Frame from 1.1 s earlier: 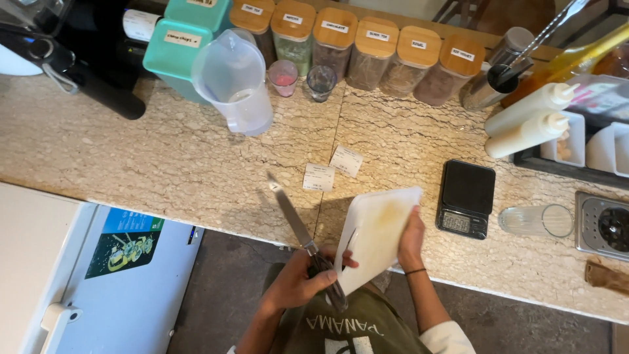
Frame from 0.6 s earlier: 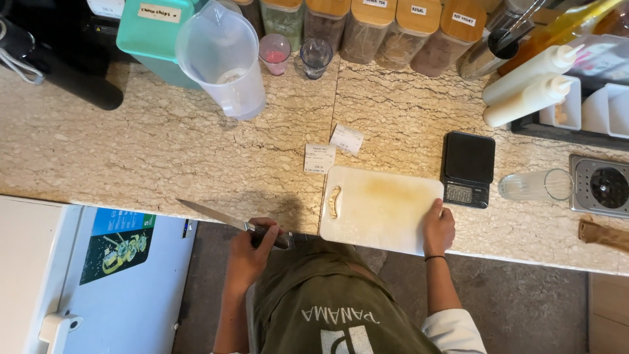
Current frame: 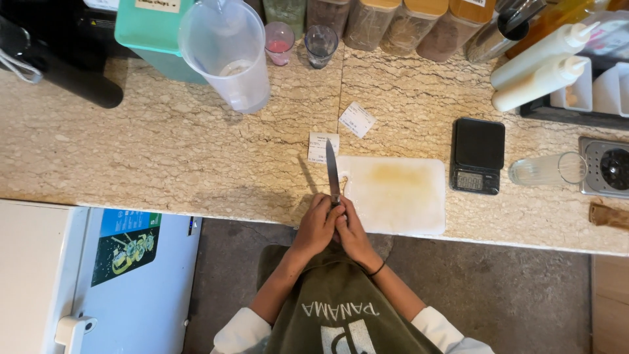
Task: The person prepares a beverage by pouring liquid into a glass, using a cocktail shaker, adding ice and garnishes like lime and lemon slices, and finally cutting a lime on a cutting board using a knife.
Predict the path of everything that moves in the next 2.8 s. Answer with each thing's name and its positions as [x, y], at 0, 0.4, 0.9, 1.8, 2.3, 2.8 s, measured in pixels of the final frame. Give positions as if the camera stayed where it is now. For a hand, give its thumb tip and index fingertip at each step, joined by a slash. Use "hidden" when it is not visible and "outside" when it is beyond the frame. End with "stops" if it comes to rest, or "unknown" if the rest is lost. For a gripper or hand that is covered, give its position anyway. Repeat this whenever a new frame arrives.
black-handled knife: [334, 185] [429, 204] [422, 221] [311, 111] [358, 107] [372, 124]
green lime: hidden [172, 124] [169, 133] [162, 150] [233, 164] [283, 174]
white paper order ticket: [322, 148] [322, 148] [322, 148] [324, 120] [332, 97] [332, 97]
white paper order ticket: [101, 3] [101, 3] outside [188, 103] [299, 117] [297, 113]
left hand: [345, 207]/[340, 208] [171, 102]/[169, 94] [100, 6]/outside [174, 130]/[169, 126] [286, 123]/[283, 119] [286, 162]/[288, 158]
right hand: [343, 213]/[337, 192] [412, 221]/[410, 218] [403, 220]/[396, 223] [323, 131]/[325, 120] [354, 132]/[364, 125] [358, 147]/[372, 136]

